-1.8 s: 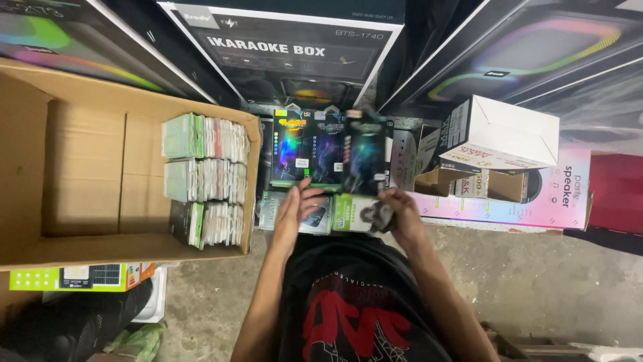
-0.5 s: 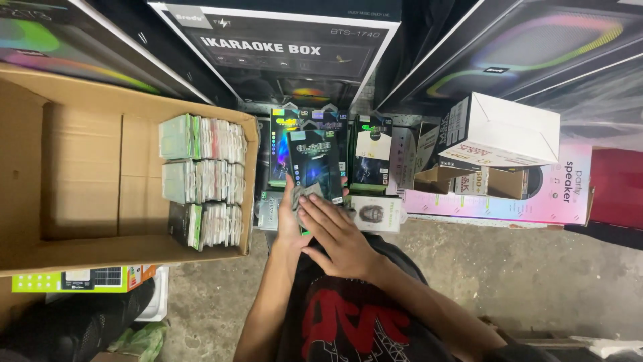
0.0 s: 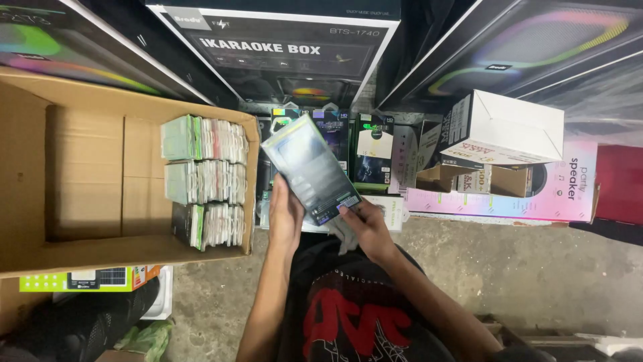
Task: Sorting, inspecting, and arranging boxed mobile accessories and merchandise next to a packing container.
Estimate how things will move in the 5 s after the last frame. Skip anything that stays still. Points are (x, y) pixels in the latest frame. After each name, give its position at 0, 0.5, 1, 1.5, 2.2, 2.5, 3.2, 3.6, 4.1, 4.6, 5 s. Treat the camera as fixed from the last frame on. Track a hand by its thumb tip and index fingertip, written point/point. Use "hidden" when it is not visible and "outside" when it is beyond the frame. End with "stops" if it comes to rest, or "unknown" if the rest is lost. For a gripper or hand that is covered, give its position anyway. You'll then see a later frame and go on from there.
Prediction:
gray wiping cloth: (347, 235) (361, 179) (295, 217) (365, 202) (402, 225) (400, 224) (348, 209) (349, 206) (364, 235) (375, 145) (332, 150)
black holographic screen protector pack: (310, 169) (308, 192) (284, 181) (143, 209) (180, 229) (180, 227) (184, 226) (172, 222) stops
black holographic screen protector pack: (334, 136) (334, 136) (334, 136) (334, 136) (334, 136) (334, 136) (334, 136) (319, 148) (320, 164) (327, 182) (327, 193)
left hand: (285, 176)/(298, 166) (276, 184)/(321, 179) (264, 177)/(301, 170) (145, 210)/(136, 212) (177, 239)/(169, 227) (188, 242)/(173, 226) (196, 243)/(180, 221) (211, 226)/(203, 208) (290, 174)/(329, 169) (299, 184)/(339, 180) (309, 189)/(332, 185)
right hand: (341, 210)/(339, 202) (364, 184)/(359, 172) (312, 232)/(295, 217) (373, 201)/(366, 189) (401, 199)/(396, 211) (397, 202)/(403, 199) (338, 185)/(347, 188) (340, 185)/(351, 186) (349, 208)/(348, 211) (396, 144)/(386, 128) (312, 203)/(322, 158)

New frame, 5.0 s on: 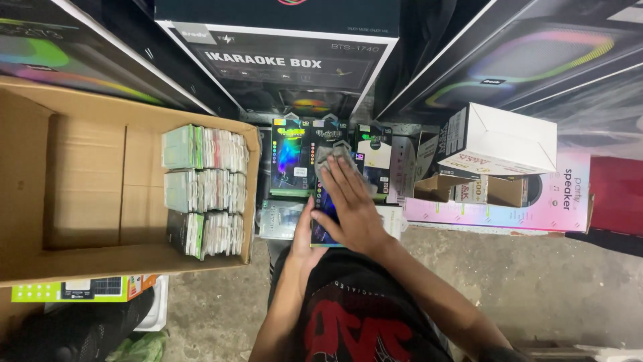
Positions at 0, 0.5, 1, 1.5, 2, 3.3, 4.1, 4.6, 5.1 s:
gray wiping cloth: (333, 159) (377, 165) (321, 194) (337, 244) (370, 195) (380, 217) (372, 219) (361, 229) (357, 235)
black holographic screen protector pack: (330, 201) (342, 206) (336, 184) (314, 182) (316, 195) (141, 145) (170, 152) stops
black holographic screen protector pack: (290, 154) (290, 154) (290, 154) (290, 154) (290, 154) (290, 154) (290, 154) (293, 156) (313, 160)
left hand: (309, 197)/(332, 193) (321, 203)/(349, 202) (306, 191)/(328, 183) (316, 189)/(308, 173) (281, 187)/(331, 182) (142, 152)/(130, 148) (191, 168)/(191, 156) (311, 189)/(269, 163) (319, 198)/(285, 176)
right hand: (313, 211)/(323, 167) (387, 178)/(388, 149) (314, 235)/(322, 195) (342, 229)/(346, 204) (370, 197)/(367, 181) (395, 212)/(388, 202) (375, 189)/(372, 203) (363, 207)/(359, 215) (354, 205)/(346, 199)

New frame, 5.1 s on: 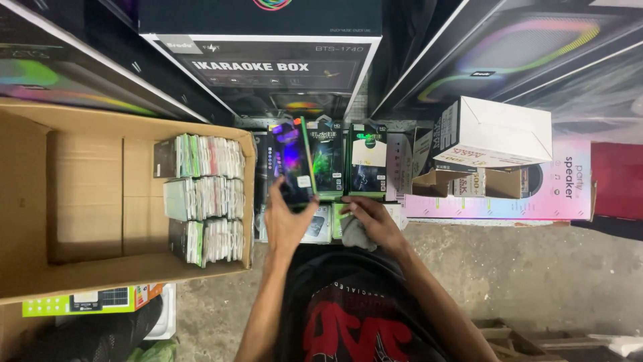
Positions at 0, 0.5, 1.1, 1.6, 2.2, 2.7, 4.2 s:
gray wiping cloth: (356, 233) (357, 235) (358, 175) (315, 192) (346, 233) (345, 202) (382, 211)
black holographic screen protector pack: (293, 163) (322, 190) (315, 213) (319, 197) (310, 184) (289, 194) (177, 198)
left hand: (315, 199)/(281, 178) (282, 193)/(302, 181) (284, 189)/(335, 187) (289, 184)/(322, 185) (278, 181)/(287, 169) (257, 188)/(305, 175) (176, 218)/(174, 188)
right hand: (351, 204)/(344, 198) (347, 216)/(338, 213) (372, 167)/(359, 154) (304, 240)/(301, 203) (342, 218)/(340, 196) (353, 200)/(346, 190) (397, 211)/(391, 197)

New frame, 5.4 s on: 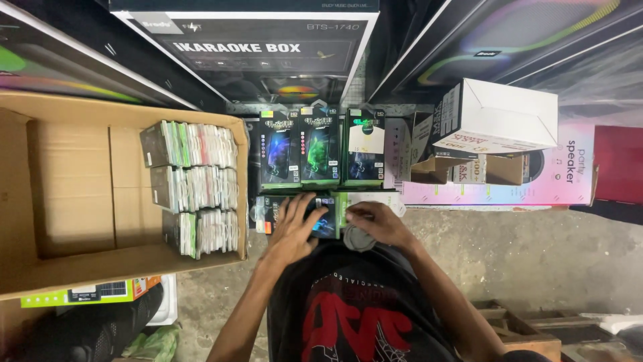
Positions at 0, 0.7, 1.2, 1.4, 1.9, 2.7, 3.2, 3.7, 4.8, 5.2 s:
gray wiping cloth: (358, 237) (341, 249) (340, 144) (308, 160) (303, 205) (360, 162) (312, 199) (365, 219) (366, 214) (361, 215)
black holographic screen protector pack: (298, 216) (303, 187) (328, 199) (321, 201) (303, 184) (311, 204) (305, 195) (309, 193) (163, 234) (175, 233)
left hand: (313, 240)/(325, 208) (271, 187)/(311, 161) (297, 185)/(336, 182) (294, 192)/(315, 189) (279, 176)/(322, 168) (280, 182)/(332, 175) (281, 177)/(323, 173) (272, 190)/(269, 173) (169, 237)/(154, 245) (190, 241)/(175, 230)
right hand: (350, 215)/(348, 213) (337, 215)/(337, 227) (349, 169)/(347, 130) (306, 202)/(300, 165) (316, 235)/(303, 208) (366, 167)/(361, 149) (302, 255)/(297, 209) (364, 191)/(355, 178) (369, 186)/(360, 190) (356, 193)/(351, 194)

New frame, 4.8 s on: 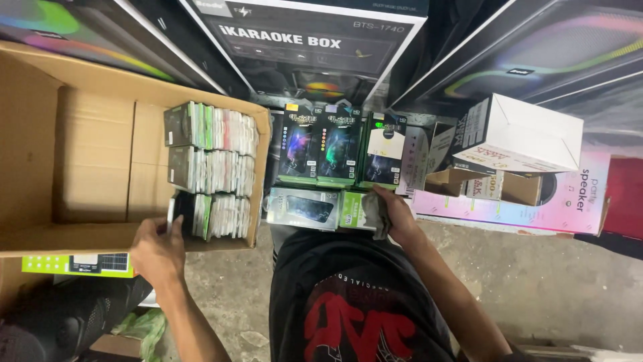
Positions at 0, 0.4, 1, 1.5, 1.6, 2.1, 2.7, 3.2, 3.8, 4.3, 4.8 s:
gray wiping cloth: (375, 214) (370, 215) (371, 221) (376, 217) (369, 213) (343, 236) (325, 155) (336, 194) (362, 229) (316, 160) (300, 205)
black holographic screen protector pack: (299, 144) (299, 144) (302, 137) (302, 135) (303, 138) (314, 177) (335, 190) (316, 170) (312, 178) (328, 196) (311, 178)
left hand: (179, 218)/(164, 224) (198, 224)/(185, 213) (312, 166)/(276, 146) (297, 155)/(282, 146) (298, 158)/(287, 153) (275, 172)/(325, 163) (303, 171)/(330, 168) (293, 163)/(321, 154) (274, 168)/(321, 155) (303, 179)/(332, 174) (273, 167)/(325, 162)
right hand: (380, 186)/(371, 190) (366, 193)/(361, 193) (372, 199)/(363, 202) (382, 194)/(368, 201) (377, 188)/(366, 193) (336, 216)/(328, 207) (317, 203)/(319, 162) (340, 220)/(326, 205) (363, 217)/(358, 208) (308, 198)/(315, 157) (305, 251)/(301, 213)

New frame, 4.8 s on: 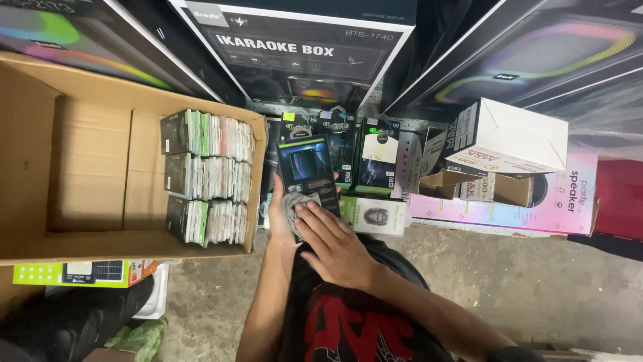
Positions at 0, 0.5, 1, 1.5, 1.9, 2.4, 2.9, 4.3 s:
gray wiping cloth: (297, 210) (371, 230) (353, 223) (388, 219) (387, 210) (385, 216) (365, 225) (334, 255)
black holographic screen protector pack: (309, 183) (327, 182) (288, 200) (156, 132) (178, 131) stops
black screen protector pack with white label: (380, 154) (380, 154) (380, 154) (380, 154) (385, 153) (380, 148) (323, 184) (337, 189)
left hand: (272, 172)/(323, 168) (295, 194)/(281, 160) (243, 195)/(235, 182) (146, 135)/(139, 132) (193, 136)/(175, 133) (255, 159)/(262, 152) (290, 175)/(336, 175) (292, 173)/(346, 164)
right hand: (302, 257)/(299, 218) (368, 206)/(360, 196) (361, 204)/(347, 213) (392, 197)/(395, 195) (386, 189)/(400, 192) (393, 196)/(392, 196) (366, 200)/(359, 201) (341, 229)/(331, 218)

